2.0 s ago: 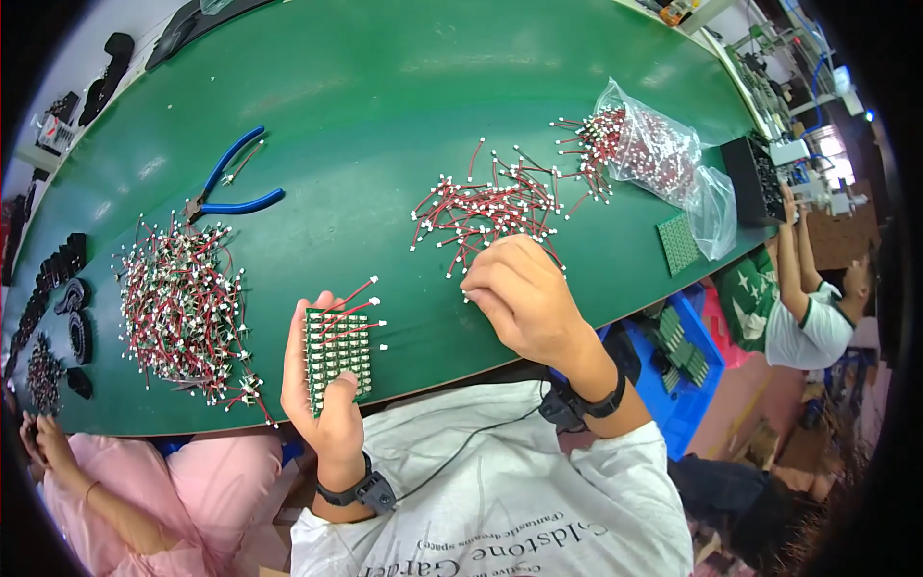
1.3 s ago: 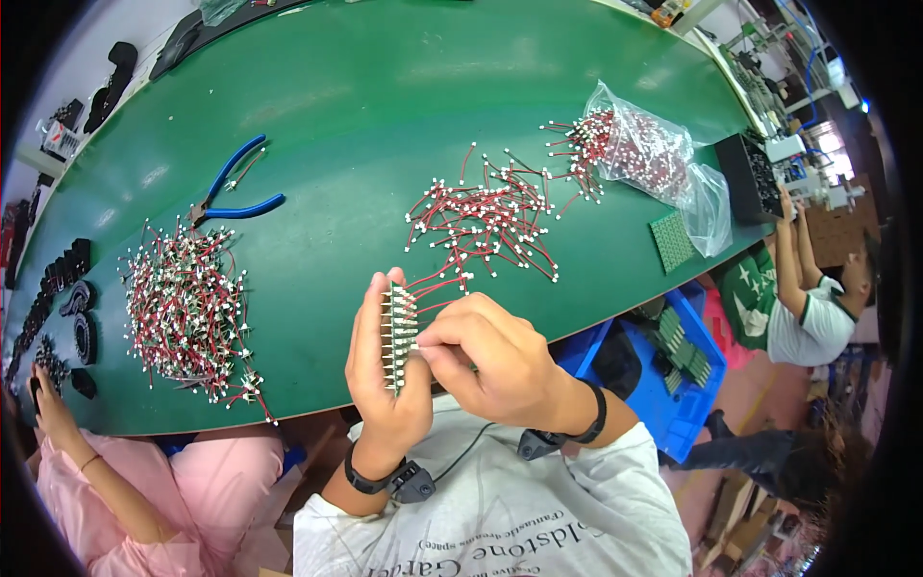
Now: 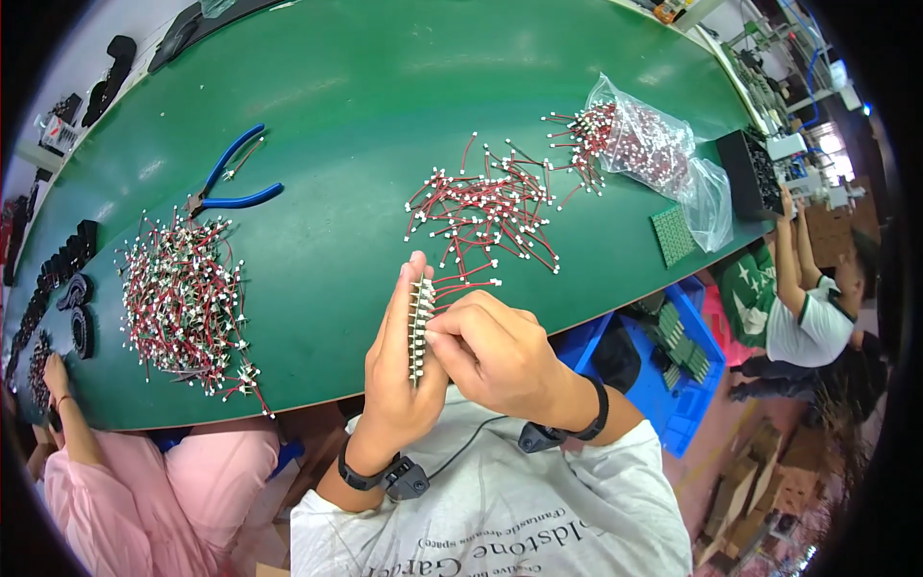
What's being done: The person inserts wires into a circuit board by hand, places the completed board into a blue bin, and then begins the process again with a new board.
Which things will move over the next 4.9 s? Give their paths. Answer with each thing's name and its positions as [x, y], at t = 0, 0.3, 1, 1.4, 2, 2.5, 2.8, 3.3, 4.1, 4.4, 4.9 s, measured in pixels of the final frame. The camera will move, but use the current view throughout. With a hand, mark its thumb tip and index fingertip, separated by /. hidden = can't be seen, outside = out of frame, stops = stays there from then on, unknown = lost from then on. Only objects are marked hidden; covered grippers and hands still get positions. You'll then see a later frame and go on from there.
green circuit board with white sockets: [420, 332] [326, 325] [345, 338] [388, 310] [427, 313] [438, 316] [443, 318] [440, 314] [446, 334] [412, 358] [355, 345]
short wire with white connectors: [431, 330] [345, 317] [361, 333] [423, 296] hidden hidden hidden hidden hidden hidden hidden
short wire with white connectors: hidden hidden [473, 240] [481, 266] [444, 329] [451, 333] [458, 331] [457, 330] [460, 349] [424, 347] [376, 342]
left hand: [433, 334]/[406, 261] [348, 342]/[292, 263] [358, 354]/[306, 274] [401, 321]/[357, 246] [442, 322]/[410, 251] [456, 337]/[424, 253] [465, 344]/[434, 257] [468, 334]/[428, 251] [459, 354]/[434, 278] [415, 368]/[388, 299] [367, 355]/[325, 290]
right hand: [436, 334]/[441, 325] [492, 284]/[481, 270] [462, 240]/[468, 232] [481, 270]/[477, 259] [451, 324]/[452, 315] [461, 336]/[461, 318] [466, 328]/[466, 318] [465, 323]/[467, 313] [468, 344]/[472, 339] [481, 349]/[488, 331] [445, 261]/[443, 250]

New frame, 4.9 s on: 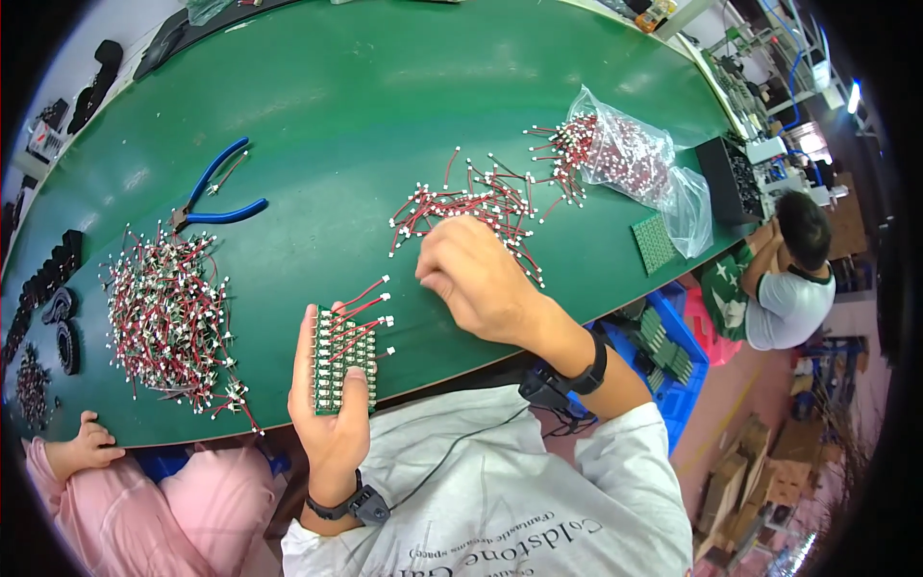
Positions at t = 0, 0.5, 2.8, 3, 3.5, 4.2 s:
green circuit board with white sockets: [343, 361] [365, 321] [324, 331] [336, 320] [367, 272] [398, 288]
short wire with white connectors: [363, 358] [396, 313] hidden hidden hidden hidden
short wire with white connectors: [421, 278] [437, 292] hidden hidden hidden hidden
short wire with white connectors: hidden hidden [425, 205] [511, 173] [462, 259] [417, 328]
left hand: [356, 370]/[312, 306] [382, 329]/[335, 265] [338, 334]/[298, 280] [344, 330]/[301, 268] [381, 282]/[341, 217] [416, 302]/[373, 232]
right hand: [430, 276]/[428, 265] [441, 291]/[433, 278] [443, 247]/[439, 233] [461, 198]/[459, 190] [469, 259]/[468, 257] [430, 329]/[429, 314]

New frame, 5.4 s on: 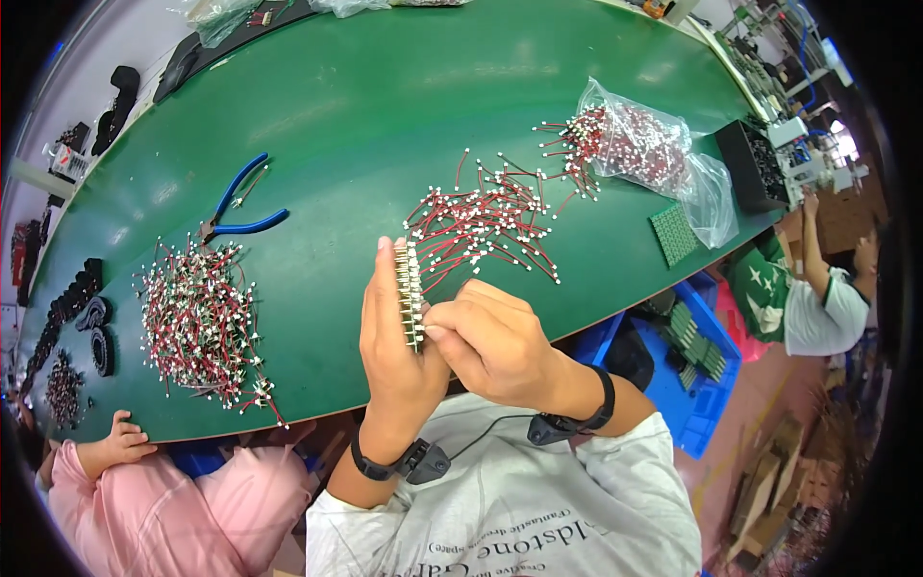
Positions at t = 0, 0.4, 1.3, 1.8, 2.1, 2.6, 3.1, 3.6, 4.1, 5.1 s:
green circuit board with white sockets: [410, 296] [412, 319] [312, 336] [332, 315] [364, 283] [380, 281] [383, 283] [391, 285] [397, 290] [320, 307]
short wire with white connectors: [428, 327] [423, 357] [334, 347] [362, 326] [402, 289] hidden hidden hidden hidden hidden
short wire with white connectors: hidden hidden [435, 256] [446, 220] [453, 246] [414, 320] [408, 320] [406, 322] [412, 326] [355, 326]
left hand: [437, 310]/[385, 244] [424, 333]/[387, 263] [325, 336]/[276, 295] [346, 318]/[296, 274] [379, 287]/[331, 237] [400, 293]/[353, 237] [402, 294]/[357, 236] [411, 299]/[367, 234] [418, 303]/[370, 239] [333, 313]/[289, 267]
right hand: [438, 324]/[436, 320] [431, 346]/[432, 337] [454, 259]/[444, 245] [447, 228]/[444, 218] [453, 252]/[450, 240] [418, 319]/[413, 309] [419, 323]/[408, 309] [417, 325]/[415, 315] [422, 329]/[419, 317] [442, 249]/[442, 244]

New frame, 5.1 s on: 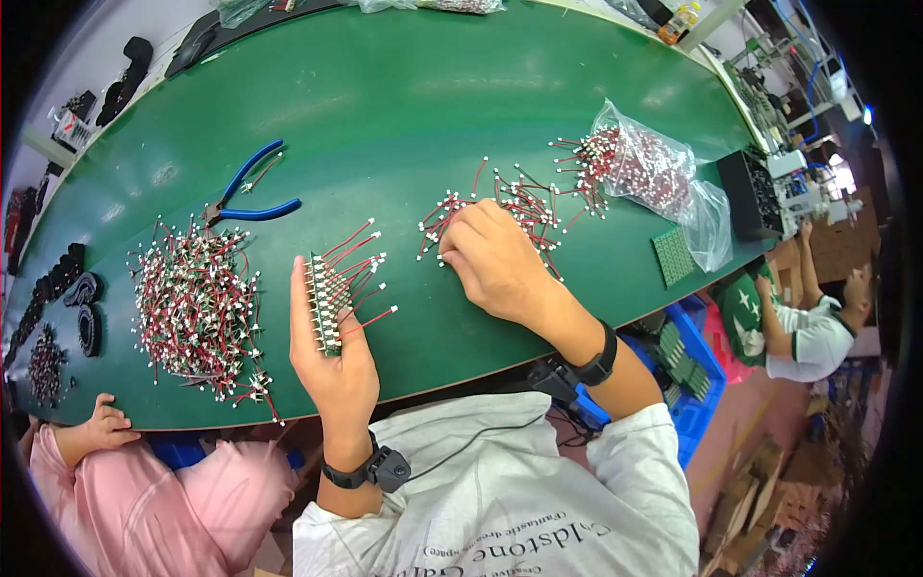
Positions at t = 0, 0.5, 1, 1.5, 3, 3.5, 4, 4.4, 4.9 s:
green circuit board with white sockets: [329, 303] [375, 286] [403, 317] [407, 325] [380, 347] [338, 338] [376, 314] [375, 310] [383, 319]
short wire with white connectors: [363, 325] [382, 340] [403, 358] [437, 372] [388, 387] hidden hidden hidden hidden
short wire with white connectors: [443, 260] [406, 332] [446, 303] [440, 301] hidden hidden hidden hidden hidden
short wire with white connectors: hidden hidden hidden hidden hidden [421, 219] [412, 282] [410, 305] [407, 292]
left hand: [342, 310]/[300, 259] [399, 297]/[347, 237] [427, 328]/[406, 273] [432, 334]/[406, 281] [392, 350]/[366, 302] [356, 335]/[329, 293] [396, 317]/[382, 275] [397, 316]/[372, 271] [415, 328]/[380, 274]
right hand: [453, 254]/[456, 249] [415, 331]/[421, 322] [451, 283]/[455, 271] [445, 299]/[452, 280] [444, 279]/[445, 261] [431, 211]/[434, 206] [428, 290]/[420, 278] [425, 305]/[421, 295] [419, 300]/[422, 283]

